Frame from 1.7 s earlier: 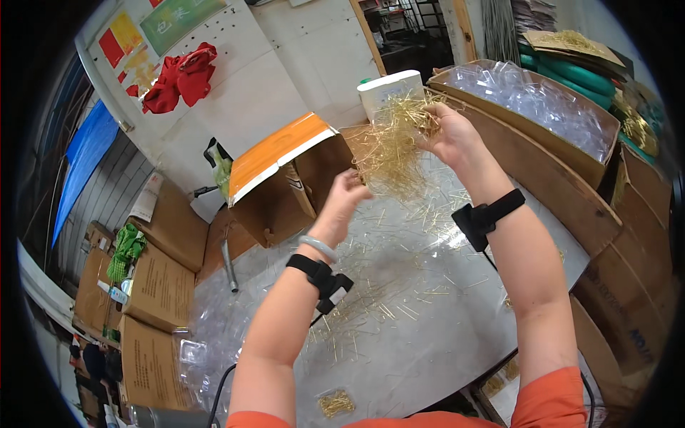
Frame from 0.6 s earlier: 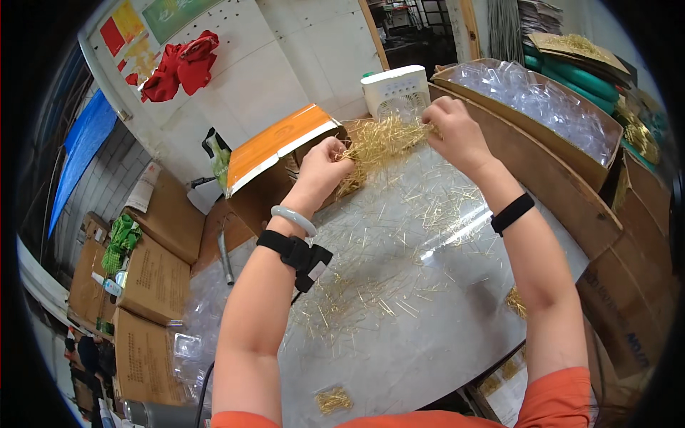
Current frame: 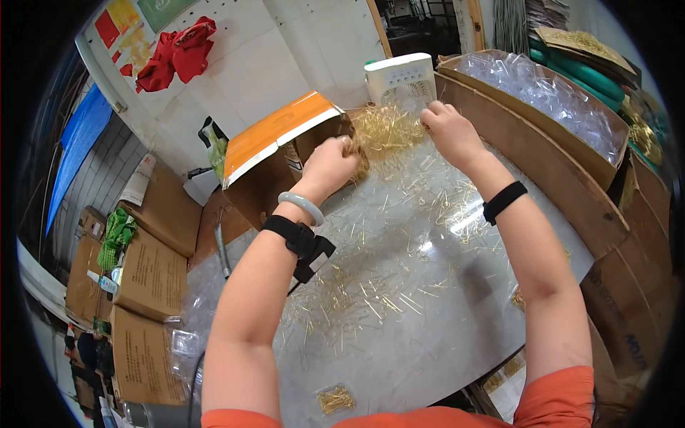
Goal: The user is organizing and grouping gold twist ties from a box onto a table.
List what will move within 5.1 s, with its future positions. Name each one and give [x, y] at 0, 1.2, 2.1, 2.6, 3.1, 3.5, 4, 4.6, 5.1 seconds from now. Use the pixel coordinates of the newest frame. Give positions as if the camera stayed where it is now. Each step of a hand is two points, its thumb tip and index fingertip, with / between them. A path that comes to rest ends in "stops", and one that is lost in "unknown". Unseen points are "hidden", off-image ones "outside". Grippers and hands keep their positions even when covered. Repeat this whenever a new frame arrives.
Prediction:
tangled bunch of gold twist ties: [383, 132] [451, 143] [501, 170] [482, 178] [477, 172] [419, 135] [294, 196] [282, 202] [296, 201]
left hand: [354, 156]/[348, 152] [413, 143]/[409, 143] [443, 171]/[440, 160] [442, 191]/[432, 187] [434, 157]/[430, 161] [334, 126]/[334, 128] [226, 192]/[231, 195] [248, 248]/[232, 225] [260, 220]/[268, 220]
right hand: [435, 120]/[426, 112] [496, 130]/[488, 127] [539, 151]/[533, 147] [527, 137]/[522, 135] [529, 149]/[526, 150] [503, 120]/[493, 92] [334, 206]/[326, 156] [313, 168]/[312, 154] [347, 156]/[334, 152]

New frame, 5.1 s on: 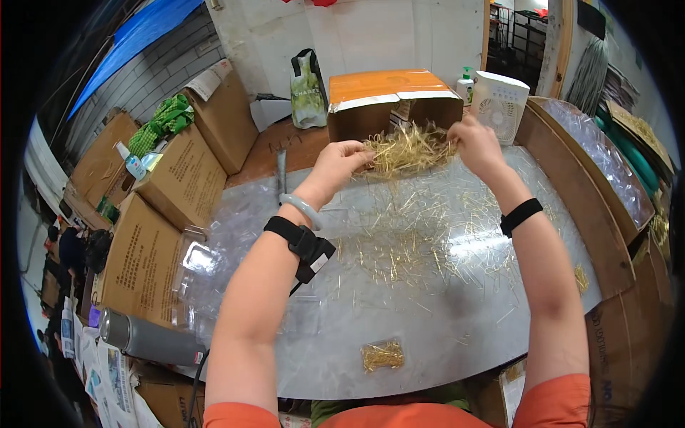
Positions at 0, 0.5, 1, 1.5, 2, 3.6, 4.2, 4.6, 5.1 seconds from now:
tangled bunch of gold twist ties: [409, 151] [393, 152] [357, 142] [341, 145] [312, 162] [332, 150] [322, 146] [336, 152] [360, 142]
left hand: [372, 153]/[374, 157] [370, 132]/[373, 134] [331, 169]/[315, 152] [307, 301]/[320, 256] [307, 192]/[292, 171] [284, 169]/[277, 169] [288, 152]/[296, 160] [313, 168]/[302, 152] [319, 162]/[310, 160]
right hand: [463, 134]/[454, 126] [410, 172]/[409, 145] [373, 123]/[373, 107] [346, 117]/[344, 104] [307, 144]/[304, 128] [360, 131]/[350, 115] [350, 113]/[344, 119] [343, 136]/[342, 114] [383, 122]/[383, 113]

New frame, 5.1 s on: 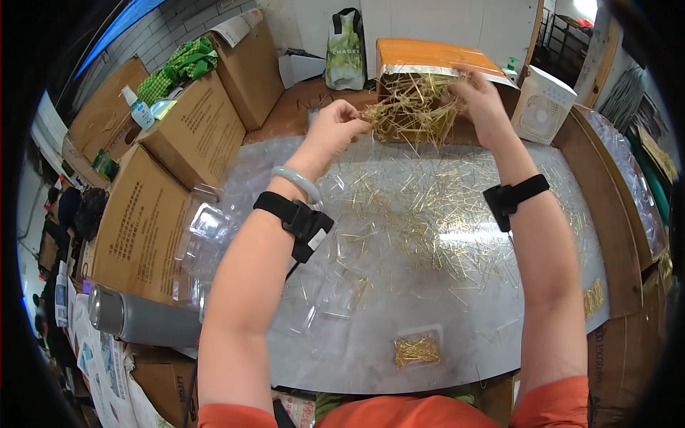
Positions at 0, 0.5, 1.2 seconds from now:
tangled bunch of gold twist ties: [415, 109] [411, 121] [451, 129]
left hand: [367, 123]/[356, 120] [373, 111]/[370, 108] [387, 120]/[384, 116]
right hand: [442, 93]/[441, 84] [465, 87]/[439, 89] [487, 93]/[481, 83]

